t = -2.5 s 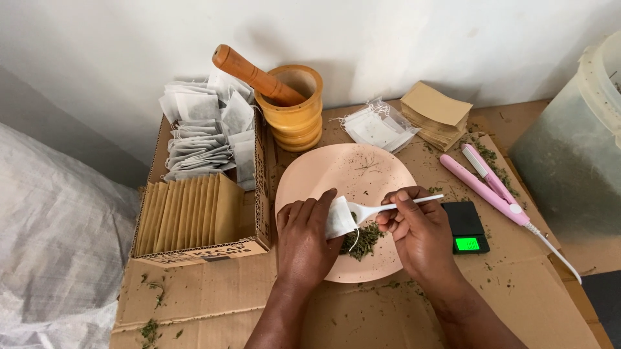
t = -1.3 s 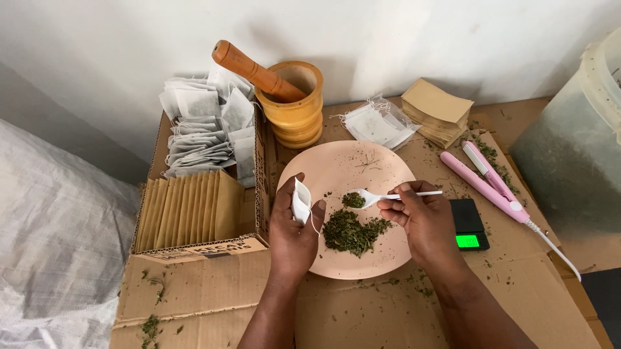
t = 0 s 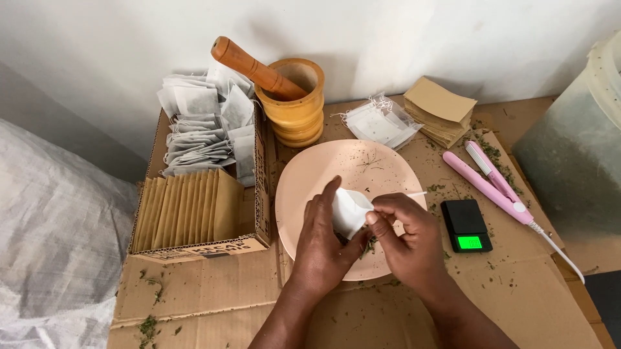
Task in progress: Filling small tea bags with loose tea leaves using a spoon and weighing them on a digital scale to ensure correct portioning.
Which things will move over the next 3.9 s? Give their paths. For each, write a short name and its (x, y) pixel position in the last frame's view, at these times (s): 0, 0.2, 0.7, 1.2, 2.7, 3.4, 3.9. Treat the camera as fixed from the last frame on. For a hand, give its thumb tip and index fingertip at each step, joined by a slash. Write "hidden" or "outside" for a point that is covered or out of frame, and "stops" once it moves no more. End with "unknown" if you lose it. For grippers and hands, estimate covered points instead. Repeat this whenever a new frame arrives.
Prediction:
left hand: (367, 232)/(336, 179) (360, 229)/(341, 185) (359, 223)/(360, 226) (356, 220)/(357, 219) (346, 212)/(351, 216) (357, 223)/(358, 212) (364, 222)/(363, 206)
right hand: (368, 215)/(367, 209) (373, 211)/(370, 206) (362, 223)/(365, 198) (388, 204)/(389, 195) (367, 213)/(370, 206) (368, 213)/(367, 210) (368, 211)/(369, 211)

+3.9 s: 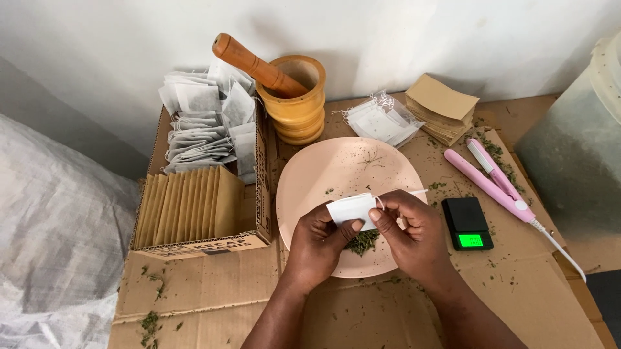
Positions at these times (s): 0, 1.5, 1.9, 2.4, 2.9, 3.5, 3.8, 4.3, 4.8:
white drawstring tea bag: (353, 211) (413, 186) (471, 190) (459, 211) (389, 237) (364, 218) stops
left hand: (364, 220)/(363, 204) (342, 211)/(340, 196) (337, 208)/(337, 196) (354, 219)/(352, 205) (372, 235)/(370, 227) (346, 219)/(344, 212) stops
right hand: (368, 208)/(369, 208) (440, 181)/(438, 175) (498, 183)/(498, 179) (483, 205)/(482, 198) (415, 238)/(411, 224) (494, 225)/(471, 212) stops

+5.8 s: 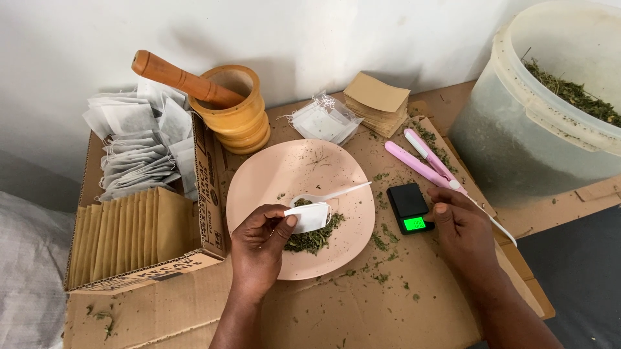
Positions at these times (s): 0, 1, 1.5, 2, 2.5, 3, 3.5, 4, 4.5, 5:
white drawstring tea bag: (309, 217) (320, 224) (396, 186) (409, 189) (409, 191) stops
left hand: (292, 220)/(289, 214) (303, 226)/(302, 217) stops
right hand: (439, 202)/(423, 218) (328, 235)/(325, 207) (403, 188)/(398, 173) (416, 188)/(421, 165) (420, 190)/(421, 167) (445, 181)/(441, 170) (456, 183)/(458, 168) (454, 187)/(459, 174) (453, 182)/(457, 167) (453, 181)/(457, 168)

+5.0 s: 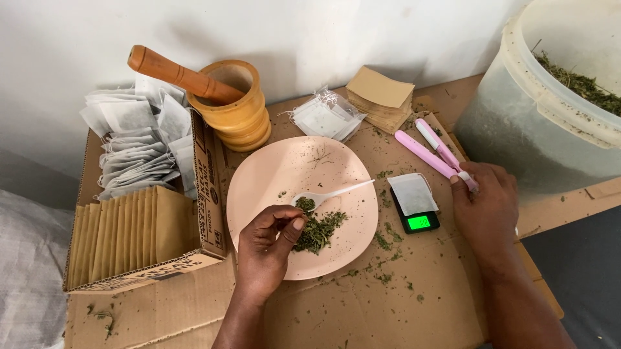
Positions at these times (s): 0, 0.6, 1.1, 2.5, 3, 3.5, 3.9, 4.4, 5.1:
white drawstring tea bag: (412, 194) (412, 194) (413, 194) (320, 191) (279, 211) (275, 206) stops
left hand: (301, 222)/(301, 214) (302, 222)/(301, 214) (302, 221)/(302, 213) (304, 225)/(287, 191) (275, 210)/(270, 202) (266, 206)/(267, 203) stops
right hand: (458, 179)/(463, 166) (452, 181)/(455, 168) (426, 171)/(427, 167) (341, 185)/(340, 164) (317, 196)/(313, 176) (340, 200)/(331, 194) (344, 199)/(335, 193) stops

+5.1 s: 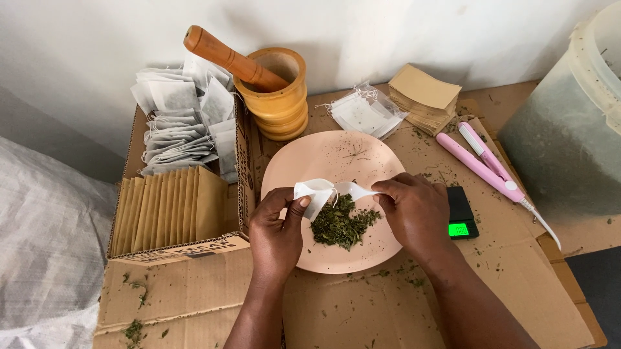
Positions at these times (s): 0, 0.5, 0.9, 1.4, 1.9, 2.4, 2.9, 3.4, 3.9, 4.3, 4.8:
white drawstring tea bag: (313, 197) (314, 197) (318, 200) (332, 208) (333, 210) (334, 210) (334, 209) (316, 192) (317, 194) (332, 195) (333, 198)
white plastic spoon: (371, 193) (371, 191) (377, 182) (379, 176) (381, 176) (379, 177) (377, 176) (385, 177) (366, 195) (359, 191) (348, 185)
left hand: (306, 195)/(306, 194) (306, 195)/(306, 195) (307, 195)/(308, 196) (325, 203)/(323, 206) (325, 205)/(325, 209) (324, 205)/(325, 212) (324, 205)/(326, 213) (304, 191)/(313, 189) (307, 194)/(318, 191) (322, 197)/(333, 189) (321, 199)/(331, 185)
right hand: (382, 195)/(372, 190) (383, 194)/(373, 188) (391, 186)/(381, 180) (398, 178)/(386, 172) (400, 177)/(388, 169) (398, 177)/(387, 172) (396, 176)/(386, 172) (399, 183)/(391, 175) (371, 199)/(367, 188) (347, 194)/(342, 187) (347, 198)/(342, 193)

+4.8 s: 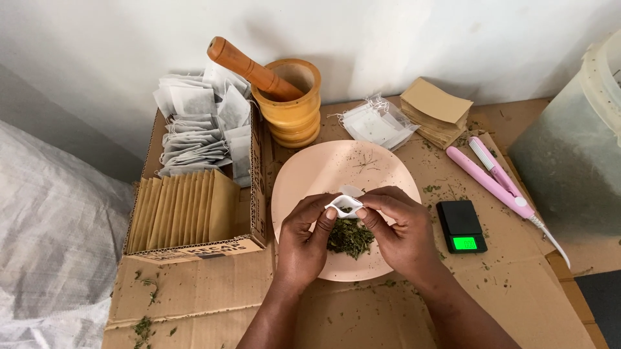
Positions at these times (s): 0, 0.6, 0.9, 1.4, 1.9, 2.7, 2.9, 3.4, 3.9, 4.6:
white drawstring tea bag: (344, 207) (344, 215) (345, 217) (347, 220) (343, 218) stops
left hand: (333, 207)/(343, 194) (344, 214)/(349, 207) (345, 216)/(346, 210) (351, 220)/(349, 213) (344, 217)/(346, 209) (338, 215)/(339, 209) stops
right hand: (359, 208)/(354, 202) (358, 208)/(356, 201) (355, 210)/(355, 202) (354, 213)/(354, 200) (370, 214)/(367, 194) (469, 222)/(461, 211) (469, 221)/(460, 210) (471, 219)/(460, 210) (470, 219)/(460, 211) (524, 210)/(497, 198)

